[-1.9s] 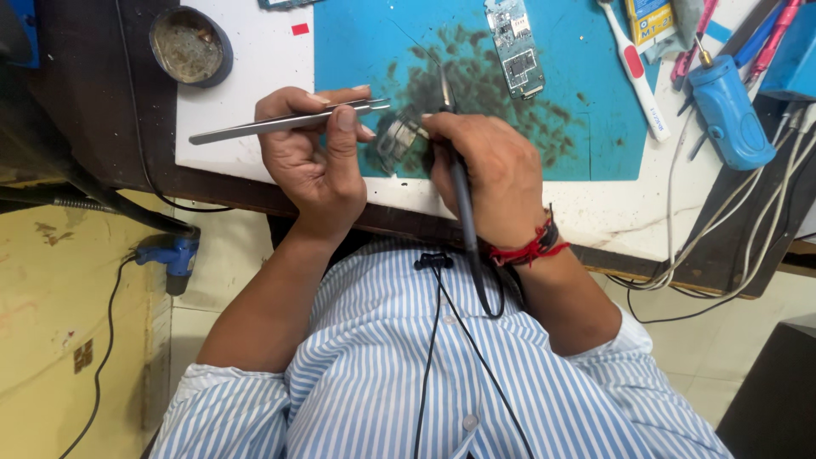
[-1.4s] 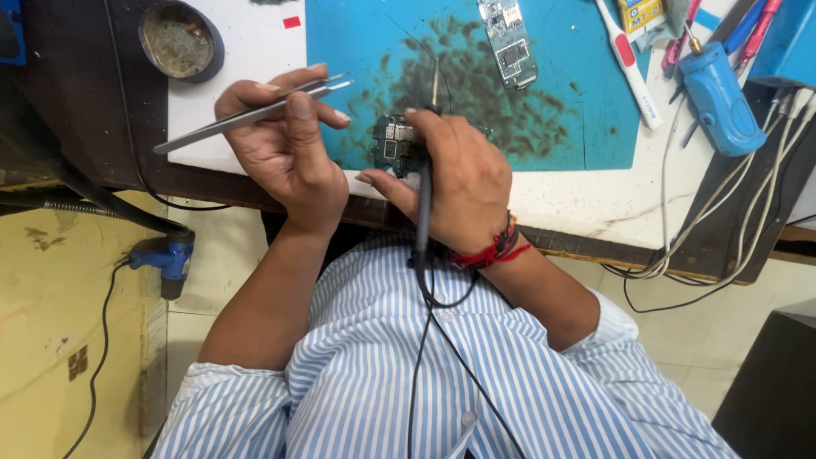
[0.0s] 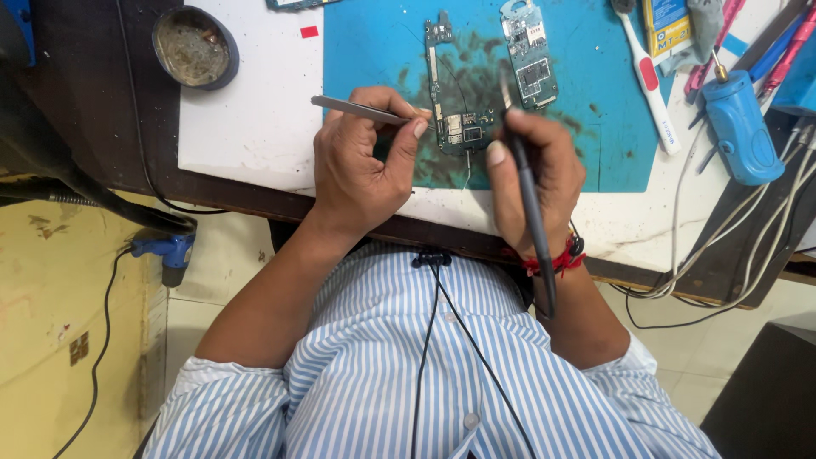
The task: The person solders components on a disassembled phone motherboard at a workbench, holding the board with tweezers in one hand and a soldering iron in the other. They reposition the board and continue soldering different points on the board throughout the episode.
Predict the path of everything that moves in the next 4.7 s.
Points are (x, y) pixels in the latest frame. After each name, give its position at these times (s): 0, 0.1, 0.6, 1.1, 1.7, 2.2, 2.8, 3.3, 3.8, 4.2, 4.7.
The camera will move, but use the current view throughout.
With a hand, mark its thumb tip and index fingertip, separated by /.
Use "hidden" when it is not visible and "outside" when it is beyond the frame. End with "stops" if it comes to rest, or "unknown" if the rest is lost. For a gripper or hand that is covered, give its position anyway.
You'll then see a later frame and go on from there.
soldering iron: (528, 191) (521, 209) (516, 212) (513, 210) stops
right hand: (500, 143)/(519, 118) (485, 156)/(500, 145) (470, 167)/(487, 166) (466, 167)/(483, 165) (467, 167)/(482, 165) (467, 166)/(480, 165) (467, 166)/(480, 164) (466, 164)/(479, 160) (465, 164)/(478, 160) (466, 163)/(480, 159) (464, 163)/(486, 164)

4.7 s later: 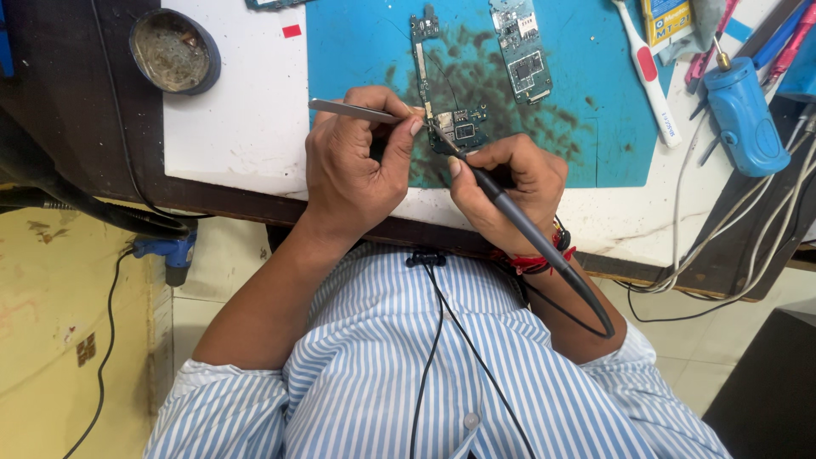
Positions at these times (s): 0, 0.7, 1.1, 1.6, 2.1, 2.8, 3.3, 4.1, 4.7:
soldering iron: (505, 205) (505, 204) (504, 205) (505, 203) (505, 202) (523, 201) (509, 194) (510, 203) (508, 203)
right hand: (458, 160)/(480, 160) (457, 159)/(479, 161) (456, 159)/(479, 161) (457, 158)/(479, 160) (456, 158)/(477, 157) (474, 150)/(492, 147) (471, 150)/(491, 138) (466, 159)/(484, 164) (464, 158)/(482, 162)

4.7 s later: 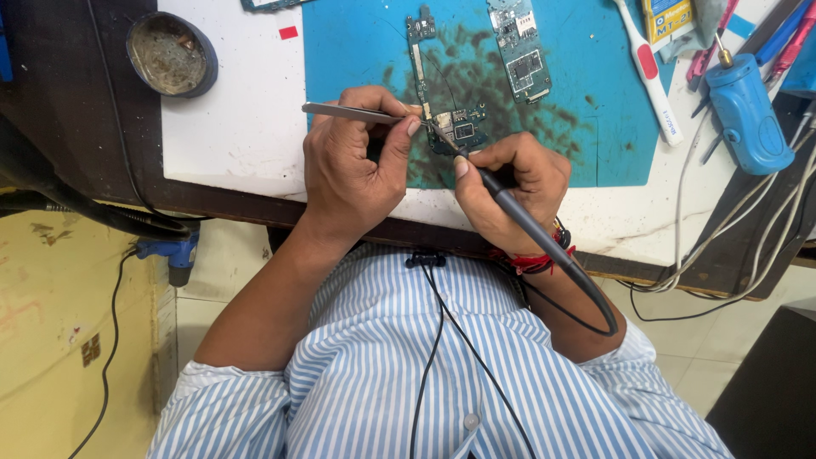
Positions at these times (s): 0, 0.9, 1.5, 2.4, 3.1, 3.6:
soldering iron: (507, 203) (511, 207) (513, 209) (511, 206) (514, 208) (531, 211)
right hand: (463, 158)/(482, 162) (465, 163)/(484, 169) (468, 166)/(487, 172) (467, 162)/(484, 169) (473, 163)/(489, 170) (493, 161)/(508, 167)

